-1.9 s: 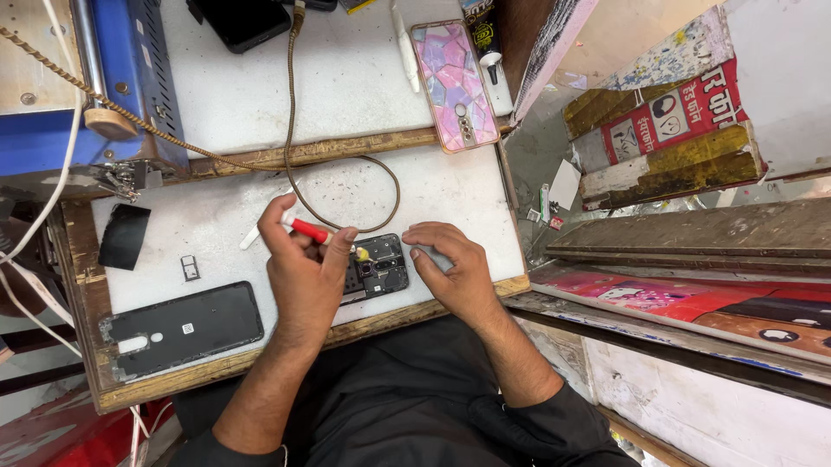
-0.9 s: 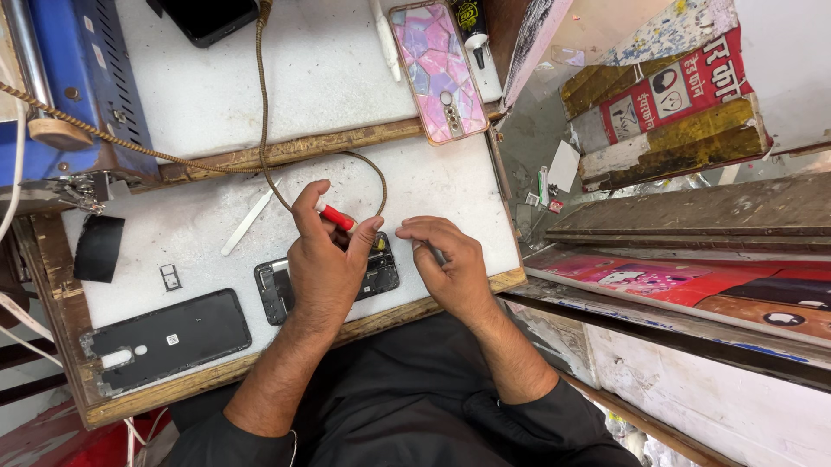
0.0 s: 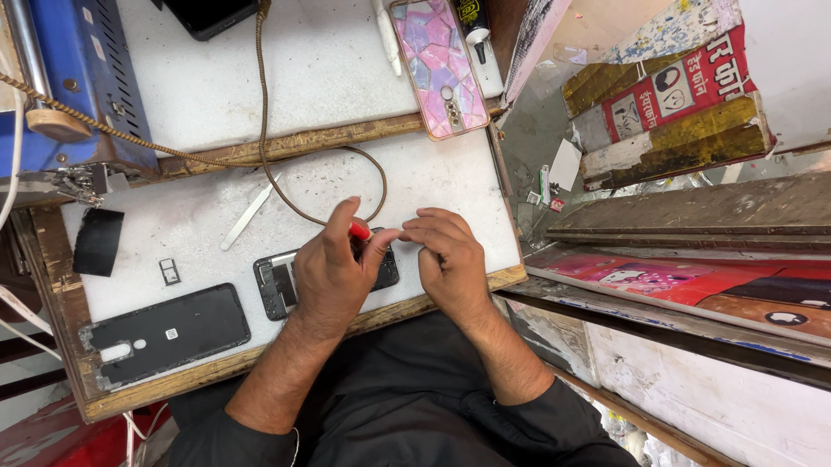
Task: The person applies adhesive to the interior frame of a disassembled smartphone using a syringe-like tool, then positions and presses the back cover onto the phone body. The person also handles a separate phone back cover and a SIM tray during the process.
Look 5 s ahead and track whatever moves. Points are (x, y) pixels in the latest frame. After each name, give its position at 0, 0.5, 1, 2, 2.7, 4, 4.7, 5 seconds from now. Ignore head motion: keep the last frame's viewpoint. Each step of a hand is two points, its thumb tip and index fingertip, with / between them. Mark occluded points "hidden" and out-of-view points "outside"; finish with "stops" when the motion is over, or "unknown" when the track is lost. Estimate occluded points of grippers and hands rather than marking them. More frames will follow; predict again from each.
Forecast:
red-handled precision screwdriver: (360, 232) hidden hidden hidden hidden hidden hidden (68, 367)
left hand: (399, 237)/(355, 203) (405, 248)/(401, 235) (400, 247)/(399, 224) (399, 257)/(437, 226) (395, 259)/(433, 225) (388, 259)/(418, 229) (351, 276)/(354, 243) (92, 355)/outside
right hand: (433, 245)/(409, 234) (434, 244)/(408, 230) (437, 244)/(412, 234) (429, 247)/(414, 232) (430, 249)/(410, 231) (419, 251)/(404, 232) (411, 258)/(387, 237) (407, 260)/(378, 244)

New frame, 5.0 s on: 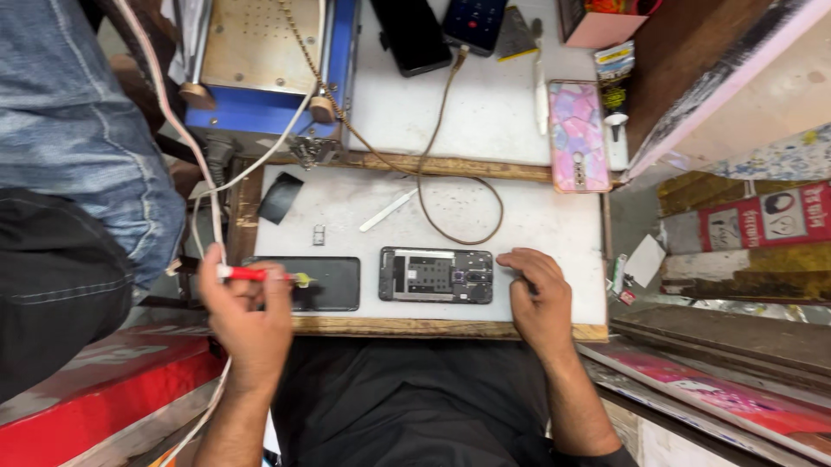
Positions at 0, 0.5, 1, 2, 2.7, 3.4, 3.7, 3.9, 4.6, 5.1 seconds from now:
red-handled precision screwdriver: (260, 275) (179, 306) (264, 298) (391, 297) (412, 299) (404, 313) (411, 307) stops
left hand: (276, 272)/(221, 247) (195, 300)/(132, 285) (280, 301)/(269, 284) (403, 303)/(399, 301) (419, 307)/(411, 294) (422, 310)/(420, 300) (420, 311)/(415, 300) (420, 310)/(416, 297) stops
right hand: (525, 282)/(505, 260) (517, 278)/(498, 256) (517, 278)/(498, 256) (456, 310)/(450, 300) (425, 305)/(430, 299) (432, 304)/(436, 300) (434, 310)/(433, 302) (430, 308)/(433, 301) (435, 299)/(434, 291) (428, 302)/(434, 296)

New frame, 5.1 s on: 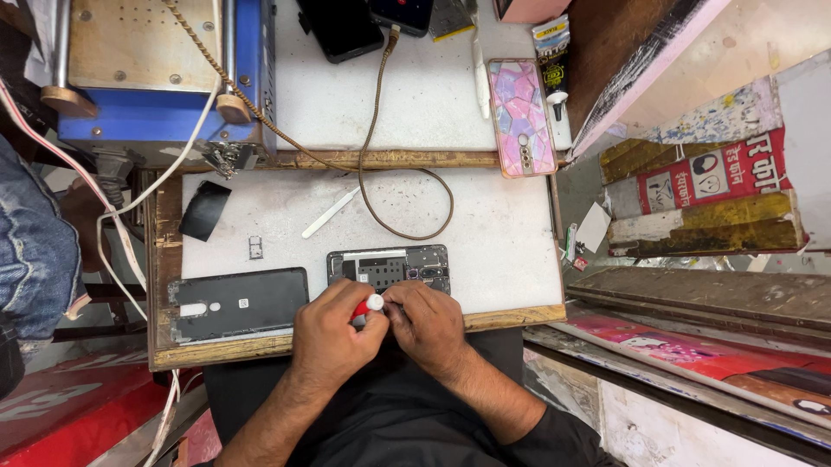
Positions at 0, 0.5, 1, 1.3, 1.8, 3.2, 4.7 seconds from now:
red-handled precision screwdriver: (362, 309) (351, 332) (364, 311) (363, 312) (349, 326) (366, 308) (292, 322)
left hand: (374, 309)/(371, 295) (368, 324)/(363, 317) (377, 312)/(369, 292) (376, 312)/(370, 299) (361, 324)/(362, 302) (372, 312)/(364, 305) (316, 304)/(308, 316)
right hand: (383, 303)/(388, 295) (384, 302)/(393, 297) (388, 303)/(389, 295) (385, 304)/(387, 297) (381, 304)/(387, 299) (382, 306)/(382, 299) (411, 303)/(412, 304)

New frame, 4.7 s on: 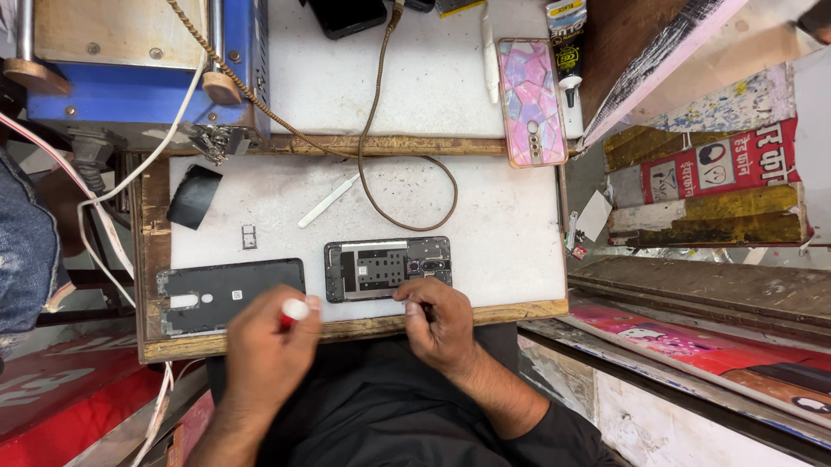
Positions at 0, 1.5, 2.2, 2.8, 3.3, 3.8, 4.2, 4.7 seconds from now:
red-handled precision screwdriver: (288, 317) (351, 316) (361, 320) (272, 293) (284, 259) (288, 258) (300, 261) (326, 268)
left hand: (313, 298)/(305, 310) (371, 317)/(330, 298) (381, 319)/(344, 312) (290, 287)/(241, 275) (295, 256)/(255, 231) (299, 258)/(261, 230) (310, 259)/(276, 237) (344, 268)/(333, 251)
right hand: (411, 299)/(412, 300) (389, 300)/(394, 296) (395, 302)/(399, 294) (414, 297)/(409, 290) (445, 298)/(433, 292) stops

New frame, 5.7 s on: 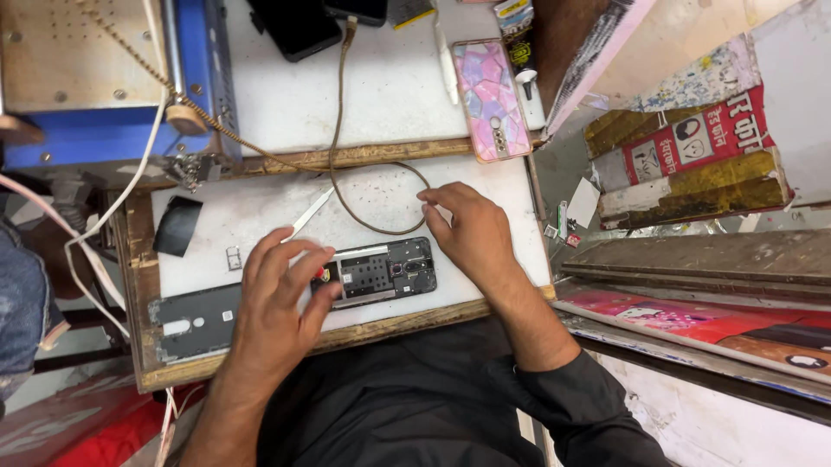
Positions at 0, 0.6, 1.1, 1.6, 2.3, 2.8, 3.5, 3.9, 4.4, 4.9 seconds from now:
red-handled precision screwdriver: (318, 274) (319, 270) (319, 267) (317, 274) hidden hidden (316, 275) (299, 322) (313, 329) (286, 319)
left hand: (331, 288)/(324, 254) (328, 276)/(347, 248) (314, 278)/(320, 249) (316, 284)/(322, 256) (323, 288)/(340, 266) (319, 284)/(334, 257) (325, 271)/(322, 248) (321, 322)/(272, 300) (334, 327)/(288, 312) (314, 311)/(260, 309)
right hand: (425, 210)/(421, 195) (402, 188)/(394, 182) (379, 179)/(391, 179) (360, 334)/(357, 327) (350, 335)/(359, 329) (354, 325)/(351, 316) (350, 330)/(358, 319) (351, 328)/(358, 319) (358, 328)/(359, 317) (356, 330)/(362, 291)

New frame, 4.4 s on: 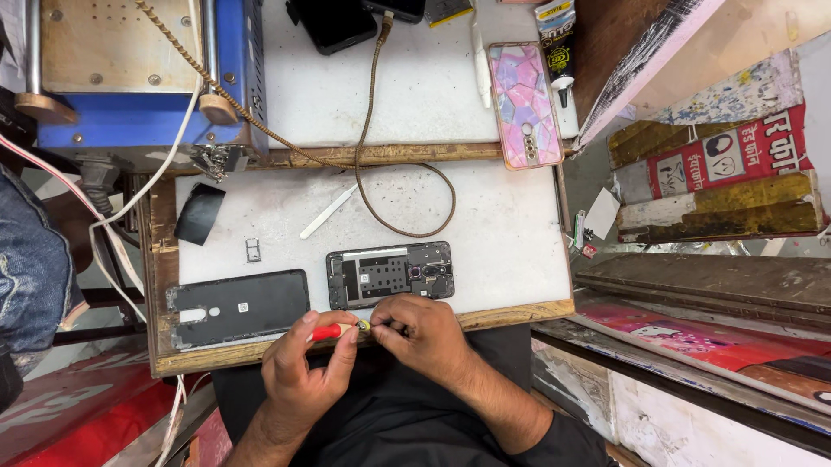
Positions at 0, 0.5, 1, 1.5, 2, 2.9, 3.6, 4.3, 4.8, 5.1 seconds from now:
red-handled precision screwdriver: (334, 331) (308, 319) (314, 297) hidden hidden (323, 279) (330, 284) (337, 288) (332, 291) hidden
left hand: (354, 329)/(311, 314) (334, 312)/(284, 309) (338, 290)/(298, 285) (341, 294)/(347, 274) (342, 287)/(357, 261) (334, 286)/(329, 259) (344, 293)/(348, 276) (353, 297)/(344, 267) (339, 296)/(333, 272) (343, 295)/(353, 275)
right hand: (375, 330)/(377, 319) (374, 333)/(382, 294) (386, 339)/(390, 337) (387, 340)/(390, 341) (441, 225)/(434, 207) (420, 195)/(413, 182) (462, 239)/(467, 243) (369, 373)/(388, 358) (351, 375)/(368, 354) (353, 365)/(366, 349)

